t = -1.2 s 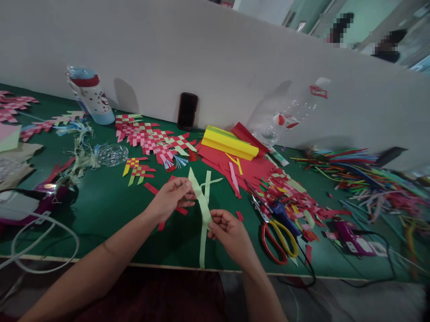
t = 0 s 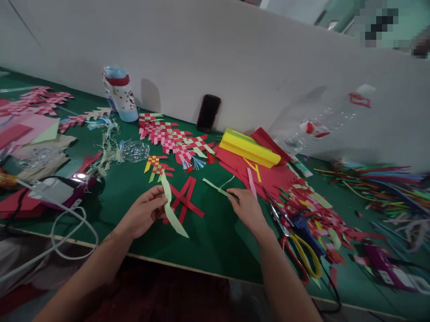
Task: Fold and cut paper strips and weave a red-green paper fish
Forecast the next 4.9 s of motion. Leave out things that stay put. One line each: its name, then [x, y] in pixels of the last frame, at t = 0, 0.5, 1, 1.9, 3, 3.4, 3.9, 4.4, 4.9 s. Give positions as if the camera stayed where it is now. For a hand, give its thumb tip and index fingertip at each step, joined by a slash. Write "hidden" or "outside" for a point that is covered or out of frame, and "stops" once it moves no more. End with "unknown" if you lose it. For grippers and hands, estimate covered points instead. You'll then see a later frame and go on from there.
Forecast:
light green paper strip with pointed ends: [168, 207] [189, 212] [216, 204] [203, 205] [226, 203] [215, 193] [215, 195] [211, 194] [211, 194]
long light green paper strip: [227, 194] [223, 194] [239, 197] stops
short light green paper strip: hidden hidden [244, 213] [220, 216] [211, 212] stops
left hand: [171, 197]/[172, 190] [191, 205]/[191, 203] [220, 201]/[220, 190] [203, 191]/[200, 194] [219, 191]/[216, 185] [214, 181]/[208, 189] [219, 193]/[212, 187] [213, 190]/[207, 185] [213, 188]/[207, 187]
right hand: [230, 196]/[224, 193] [226, 195]/[229, 194] [244, 201]/[240, 198] [223, 239]/[220, 242] [224, 192]/[221, 200] [215, 206]/[211, 200] [214, 204]/[210, 205] [285, 240]/[286, 235] [290, 250]/[296, 240]

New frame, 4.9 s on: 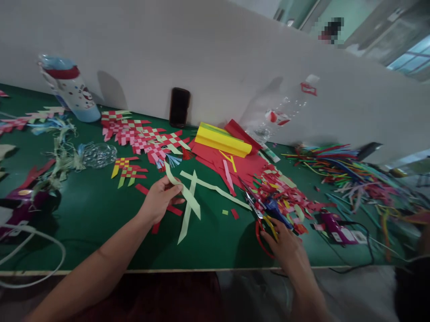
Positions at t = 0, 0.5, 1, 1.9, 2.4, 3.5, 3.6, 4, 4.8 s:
scissors with red and yellow handles: [263, 220] [268, 229] [209, 233] [206, 235] [205, 232] stops
left hand: [185, 184]/[180, 184] [182, 182]/[177, 180] [180, 179]/[175, 177] [181, 180]/[176, 178] [181, 181]/[177, 179] [187, 191]/[180, 174] [188, 192]/[180, 175] [188, 193]/[181, 176] [185, 183]/[183, 187]
right hand: [263, 229]/[268, 219] [258, 235]/[261, 215] [205, 250]/[204, 221] [201, 252]/[201, 222] [199, 249]/[200, 221] [197, 246]/[202, 220] [197, 245]/[202, 219] stops

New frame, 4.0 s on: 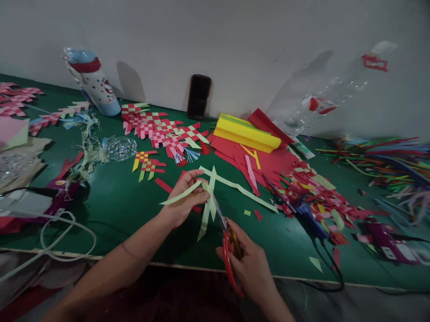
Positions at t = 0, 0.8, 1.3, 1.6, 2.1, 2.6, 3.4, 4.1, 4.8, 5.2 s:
light green paper strip with pointed ends: [200, 183] [204, 185] [204, 186] [206, 188] [208, 189] [208, 190] [211, 192] [213, 194] [214, 199] [208, 199]
left hand: [211, 193]/[203, 174] [208, 182]/[205, 187] [208, 182]/[203, 187] [209, 184]/[204, 191] [210, 185]/[204, 192] [212, 187]/[206, 194] [212, 187]/[206, 196] [213, 189]/[209, 198] [215, 191]/[210, 199] [210, 186]/[204, 192]

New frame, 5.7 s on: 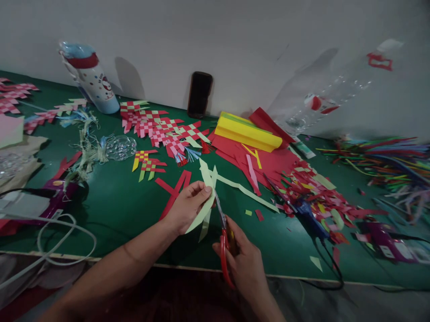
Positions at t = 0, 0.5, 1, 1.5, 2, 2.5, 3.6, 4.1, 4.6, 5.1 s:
light green paper strip with pointed ends: [210, 197] [212, 199] [215, 206] [217, 210] [219, 215] [222, 218] [226, 226] [227, 229] [215, 216] [207, 209]
scissors with red and yellow handles: [225, 231] [227, 230] [228, 229] [230, 230] [231, 230] [233, 230] [234, 231] [234, 229] [256, 229] [284, 251]
left hand: [216, 185]/[206, 193] [215, 189]/[209, 196] [219, 192]/[211, 200] [221, 196]/[212, 202] [225, 199]/[215, 205] [228, 203]/[217, 208] [230, 210]/[221, 214] [229, 213]/[220, 216] [219, 198]/[208, 201] [224, 202]/[214, 203]
right hand: [217, 241]/[221, 216] [218, 240]/[223, 215] [218, 239]/[224, 214] [221, 240]/[226, 214] [223, 238]/[227, 215] [225, 239]/[228, 215] [226, 239]/[228, 216] [223, 242]/[228, 218] [252, 234]/[259, 214] [265, 225]/[260, 212]

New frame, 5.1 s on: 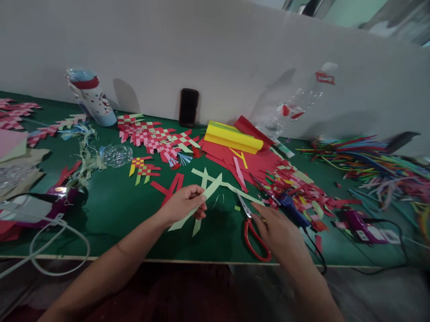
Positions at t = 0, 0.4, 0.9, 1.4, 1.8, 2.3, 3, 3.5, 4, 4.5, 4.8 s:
light green paper strip with pointed ends: [197, 202] [186, 212] [189, 225] [192, 213] [199, 206] [188, 201] [181, 186] stops
scissors with red and yellow handles: [251, 220] [260, 232] [260, 232] [260, 232] [260, 232] [252, 221] [242, 218] [204, 224] stops
left hand: [210, 194]/[203, 197] [198, 208]/[196, 208] [200, 223]/[199, 224] [182, 208]/[177, 216] [200, 210]/[201, 212] [188, 192]/[187, 197] [182, 181]/[182, 188] stops
right hand: [250, 215]/[246, 205] [222, 199]/[216, 202] [249, 192]/[244, 178] [217, 217]/[218, 224] [203, 214]/[200, 220] [251, 227]/[251, 218] [246, 234]/[250, 210] [207, 244]/[208, 215] [205, 243]/[206, 215] stops

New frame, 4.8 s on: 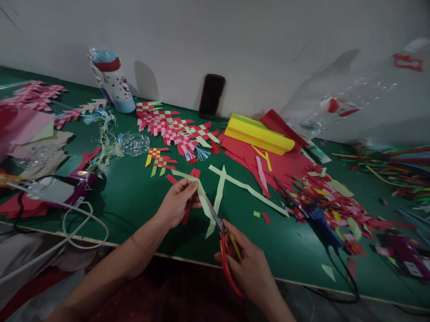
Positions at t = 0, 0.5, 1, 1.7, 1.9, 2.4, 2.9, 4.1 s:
light green paper strip with pointed ends: [198, 183] [198, 184] [197, 183] [198, 184] [199, 184] [200, 186] [201, 188] [202, 197]
scissors with red and yellow handles: [224, 234] [225, 235] [227, 235] [224, 234] [225, 234] [224, 233] [224, 233] [234, 227]
left hand: [201, 183]/[197, 187] [200, 182]/[198, 187] [199, 182]/[198, 187] [201, 184]/[200, 190] [200, 183]/[200, 189] [202, 186]/[200, 191] [204, 186]/[202, 191] [205, 193]/[203, 201]
right hand: [220, 251]/[220, 220] [219, 250]/[221, 219] [220, 249]/[223, 219] [219, 249]/[221, 219] [219, 250]/[221, 220] [217, 248]/[220, 219] [218, 247]/[221, 219] [219, 236]/[227, 212]

